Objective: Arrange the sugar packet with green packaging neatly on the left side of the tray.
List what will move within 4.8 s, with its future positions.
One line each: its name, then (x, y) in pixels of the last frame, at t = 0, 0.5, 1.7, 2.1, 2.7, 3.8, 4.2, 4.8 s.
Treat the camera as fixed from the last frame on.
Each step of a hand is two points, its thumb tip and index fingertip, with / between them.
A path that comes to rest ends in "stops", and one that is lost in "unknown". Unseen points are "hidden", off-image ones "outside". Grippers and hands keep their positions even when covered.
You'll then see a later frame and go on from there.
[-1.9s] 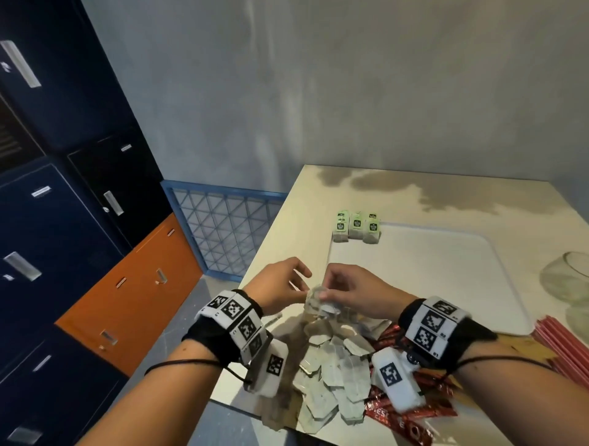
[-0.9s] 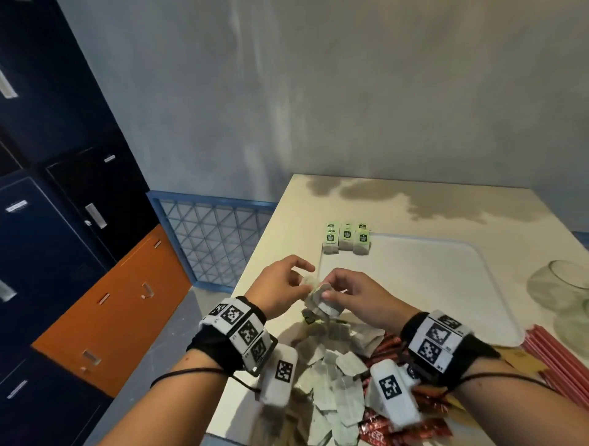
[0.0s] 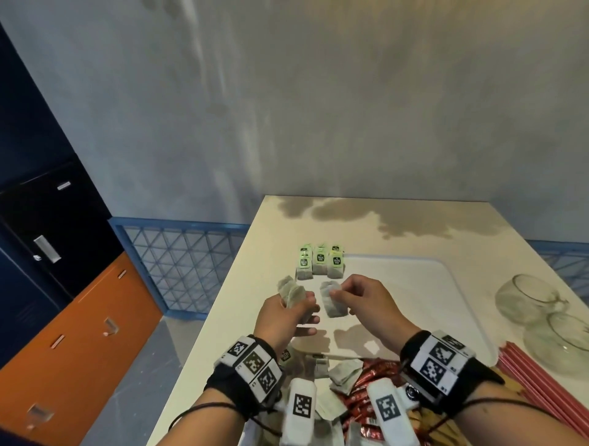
bunch of pale sachets: (292, 292) (296, 277) (289, 276) (295, 276) (312, 276) (296, 281) (318, 295) (305, 287)
green-label packet: (333, 299) (317, 285) (318, 263) stops
green-label packet: hidden hidden hidden (318, 283) (330, 280) (335, 268) (336, 260) (336, 260)
left hand: (314, 299)/(315, 296) (313, 288)/(314, 287) (296, 279)/(300, 279) (309, 285)/(309, 281) (327, 284)/(329, 281) (304, 287)/(310, 293) (322, 304)/(328, 304) (322, 294)/(319, 297)
right hand: (333, 291)/(341, 298) (323, 273)/(319, 274) (318, 252)/(319, 250) (321, 274)/(326, 277) (335, 272)/(335, 275) (337, 261)/(341, 257) (311, 274)/(313, 276) (328, 280)/(334, 282)

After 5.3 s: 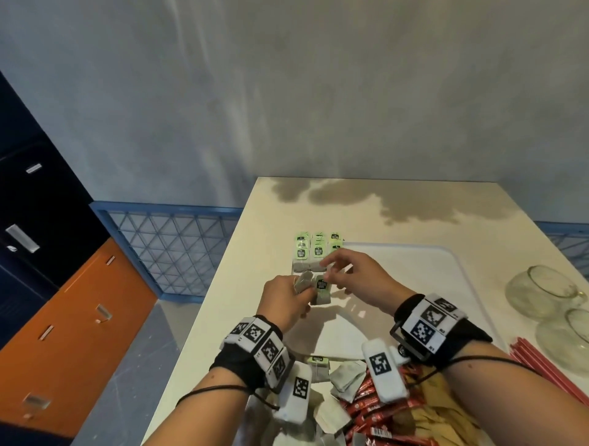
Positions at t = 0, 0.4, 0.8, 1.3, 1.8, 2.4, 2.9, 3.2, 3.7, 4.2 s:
bunch of pale sachets: (303, 282) (277, 289) (260, 275) (292, 272) (310, 268) (302, 274) hidden hidden hidden hidden
green-label packet: (321, 290) (310, 281) (301, 266) (299, 262) stops
green-label packet: hidden hidden hidden hidden hidden (322, 285) (320, 267) stops
green-label packet: hidden hidden hidden hidden hidden hidden (267, 275) (274, 274) (318, 274) (329, 279)
left hand: (312, 290)/(312, 304) (288, 291)/(292, 290) (265, 277)/(274, 276) (301, 270)/(307, 270) (325, 273)/(324, 280) (317, 281)/(322, 282) (269, 275)/(279, 275) (277, 273)/(287, 279) (316, 283)/(322, 292) (329, 275)/(325, 276)
right hand: (324, 273)/(324, 268) (312, 270)/(313, 272) (302, 255)/(303, 256) (302, 265)/(304, 268) (331, 265)/(336, 273) (328, 273)/(327, 275) (325, 253)/(322, 257) (319, 249)/(319, 248) (325, 260)/(329, 266) (327, 263)/(336, 273)

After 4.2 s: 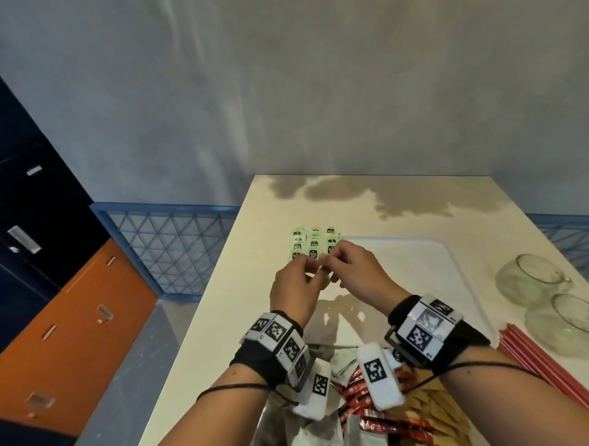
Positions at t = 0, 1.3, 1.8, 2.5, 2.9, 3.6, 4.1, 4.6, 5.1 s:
green-label packet: (323, 269) (331, 258) stops
small bunch of pale sachets: hidden hidden hidden (314, 370) (303, 363) (276, 369) (305, 348) (298, 323) (319, 304)
left hand: (323, 266)/(320, 267) (292, 270)/(299, 258) (289, 298)/(288, 281) (285, 362)/(276, 359) (260, 397)/(255, 366) (277, 376)/(272, 341) outside/(243, 422) (275, 320)/(276, 322) (317, 312)/(316, 306)
right hand: (321, 254)/(330, 264) (337, 263)/(341, 256) (319, 304)/(322, 297) (302, 364)/(298, 341) (298, 368)/(318, 374) (274, 375)/(280, 375) (300, 348)/(296, 325) (307, 315)/(303, 316) (326, 296)/(327, 283)

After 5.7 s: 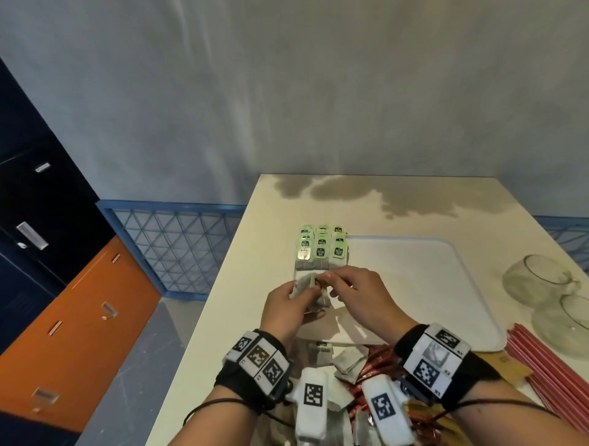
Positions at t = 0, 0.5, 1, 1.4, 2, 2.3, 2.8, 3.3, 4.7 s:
small bunch of pale sachets: (311, 289) (281, 285) (277, 284) (293, 279) hidden hidden hidden hidden hidden
green-label packet: hidden (316, 290) (305, 265) (304, 264) stops
green-label packet: hidden hidden hidden hidden (328, 286) (328, 281) (322, 264) stops
green-label packet: hidden hidden hidden hidden (297, 297) (289, 285) (290, 280) (318, 274) (340, 264)
left hand: (316, 287)/(320, 288) (285, 277)/(291, 281) (278, 281)/(281, 282) (292, 282)/(298, 277) (294, 292)/(308, 291) (287, 282)/(296, 285) (282, 281)/(287, 275) (306, 272)/(301, 264) (302, 277)/(303, 265)
right hand: (327, 271)/(318, 276) (317, 277)/(319, 282) (306, 253)/(307, 255) (318, 278)/(301, 268) (335, 279)/(334, 282) (333, 270)/(334, 272) (329, 250)/(327, 252) (326, 266)/(332, 272) (349, 257)/(349, 258)

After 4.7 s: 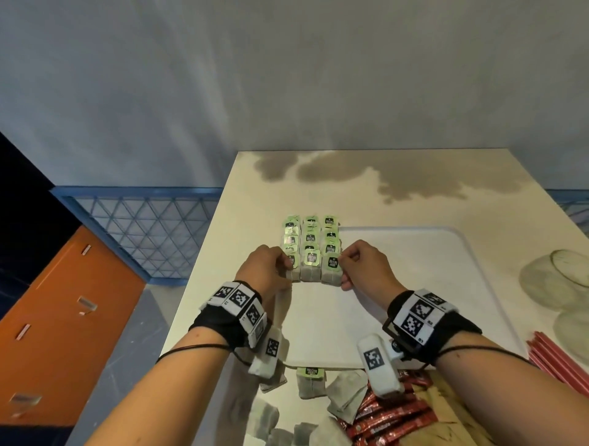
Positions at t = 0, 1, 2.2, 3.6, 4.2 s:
bunch of green-label sachets: hidden hidden (292, 369) (314, 350) (312, 343)
left hand: (289, 282)/(289, 268) (264, 435)/(285, 415) (295, 376)/(277, 354) (310, 333)/(315, 330) (314, 338)/(321, 333)
right hand: (343, 257)/(343, 259) (322, 374)/(323, 368) (288, 371)/(295, 369) (311, 333)/(314, 318) (319, 321)/(316, 324)

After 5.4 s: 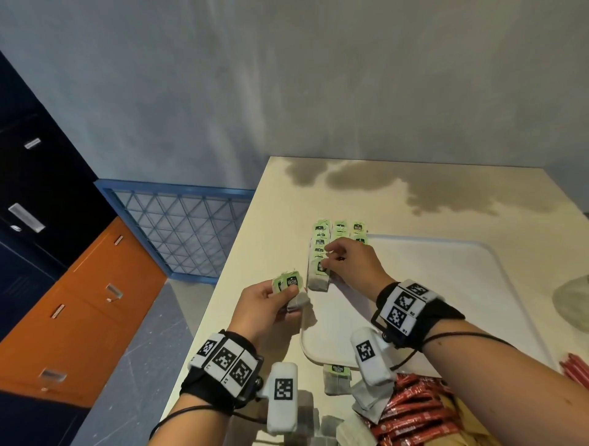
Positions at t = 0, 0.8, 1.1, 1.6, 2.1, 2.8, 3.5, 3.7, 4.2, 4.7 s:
green-label packet: hidden (350, 303) (341, 282) (338, 272) stops
green-label packet: hidden (294, 296) (289, 289) (300, 288) (350, 300) (357, 279) (358, 272) stops
few pale sachets: hidden hidden hidden hidden hidden hidden hidden (316, 369) (313, 408) (307, 386)
left hand: (295, 289)/(299, 287) (291, 300)/(305, 298) (291, 292)/(300, 287) (305, 294)/(295, 275) (354, 315)/(348, 292) (314, 283)/(316, 272) (329, 309)/(327, 290) (303, 366)/(303, 347) (304, 443)/(314, 402) (316, 402)/(306, 374)
right hand: (324, 259)/(326, 253) (355, 292)/(359, 295) (346, 271)/(348, 274) (340, 259)/(344, 252) (357, 294)/(359, 302) (363, 269)/(365, 273) (353, 314)/(357, 301) (330, 383)/(329, 370) (327, 409)/(324, 396) (314, 420)/(305, 376)

